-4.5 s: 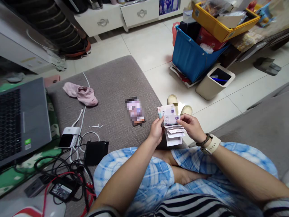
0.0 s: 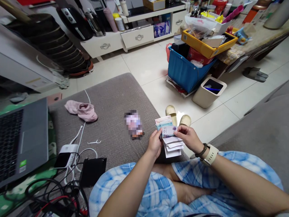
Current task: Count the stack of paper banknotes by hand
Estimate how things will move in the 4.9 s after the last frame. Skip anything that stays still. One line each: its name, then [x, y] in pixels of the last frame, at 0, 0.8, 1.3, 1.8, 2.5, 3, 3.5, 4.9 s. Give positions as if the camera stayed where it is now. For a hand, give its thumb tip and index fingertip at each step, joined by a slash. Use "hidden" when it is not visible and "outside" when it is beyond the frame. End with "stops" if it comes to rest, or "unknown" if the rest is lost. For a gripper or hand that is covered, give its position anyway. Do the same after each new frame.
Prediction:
stack of paper banknotes: [169, 136] [168, 135] [167, 134] [168, 138] [188, 125] [182, 132] [169, 130] [168, 128]
left hand: [164, 128]/[165, 128] [165, 129]/[165, 127] [164, 128]/[163, 127] [164, 129]/[163, 127] [181, 111]/[180, 109] [182, 126]/[178, 121] [168, 124]/[165, 121] [162, 120]/[162, 121]
right hand: [174, 133]/[177, 134] [174, 132]/[175, 133] [175, 132]/[176, 135] [176, 134]/[176, 137] [209, 127]/[205, 130] [186, 127]/[194, 126] [171, 123]/[174, 125] [174, 120]/[175, 123]

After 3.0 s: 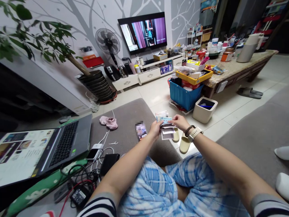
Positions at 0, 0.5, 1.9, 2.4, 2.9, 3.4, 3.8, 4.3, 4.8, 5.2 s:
stack of paper banknotes: [166, 125] [161, 127] stops
left hand: [165, 121]/[164, 119] [159, 122]/[159, 122] [157, 122]/[158, 123] [156, 122]/[157, 123] [158, 122]/[158, 122] [159, 122]/[160, 122] [158, 122]/[159, 122] stops
right hand: [167, 121]/[173, 122] [162, 122]/[165, 125] [164, 121]/[166, 123] [162, 120]/[164, 123] [163, 120]/[167, 122] [164, 121]/[166, 124] stops

